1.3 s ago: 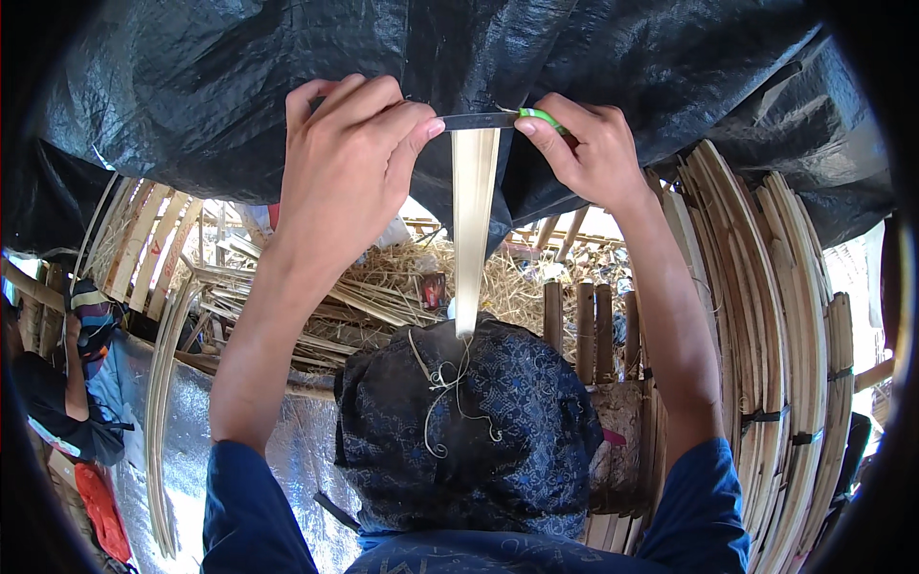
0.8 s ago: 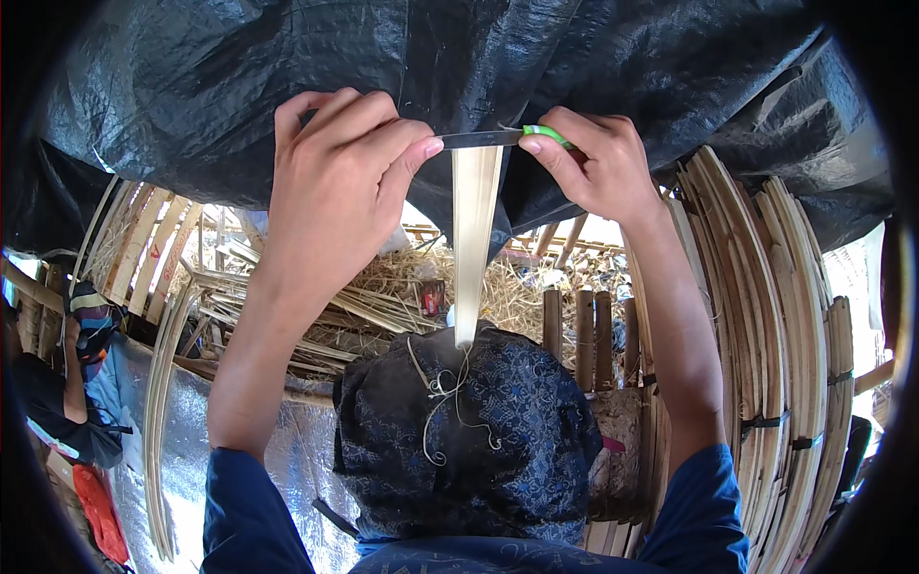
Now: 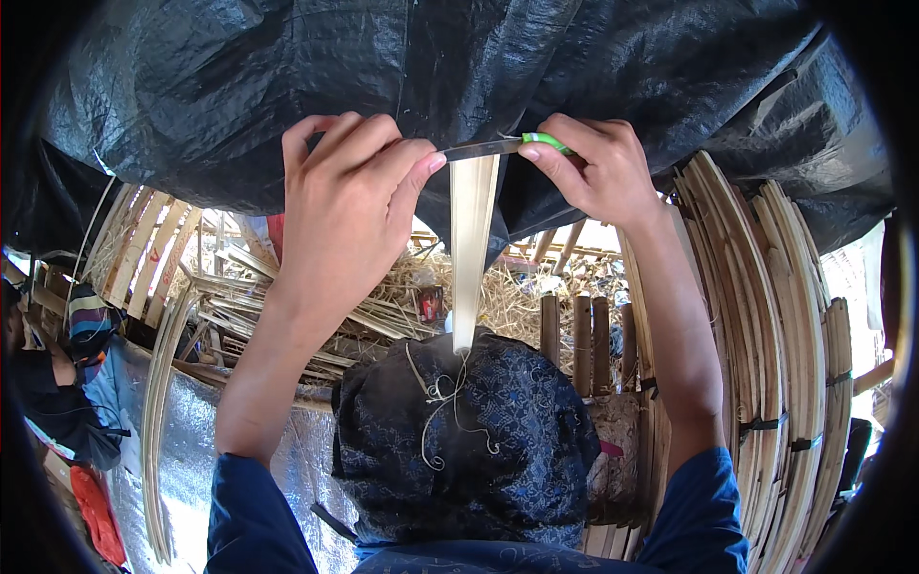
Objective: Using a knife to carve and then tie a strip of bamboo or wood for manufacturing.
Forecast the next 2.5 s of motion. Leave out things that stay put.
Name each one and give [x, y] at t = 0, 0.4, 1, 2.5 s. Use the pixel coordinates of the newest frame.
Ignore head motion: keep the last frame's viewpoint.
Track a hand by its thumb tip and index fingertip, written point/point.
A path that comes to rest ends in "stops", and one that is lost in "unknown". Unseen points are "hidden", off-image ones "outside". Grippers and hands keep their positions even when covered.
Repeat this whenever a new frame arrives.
green-handled knife: [500, 146] [480, 123] [483, 122] [474, 304]
left hand: [431, 163]/[420, 159] [422, 139]/[415, 139] [422, 112]/[412, 117] [429, 309]/[425, 313]
right hand: [522, 152]/[545, 147] [502, 128]/[523, 126] [496, 131]/[520, 142] [488, 301]/[501, 297]

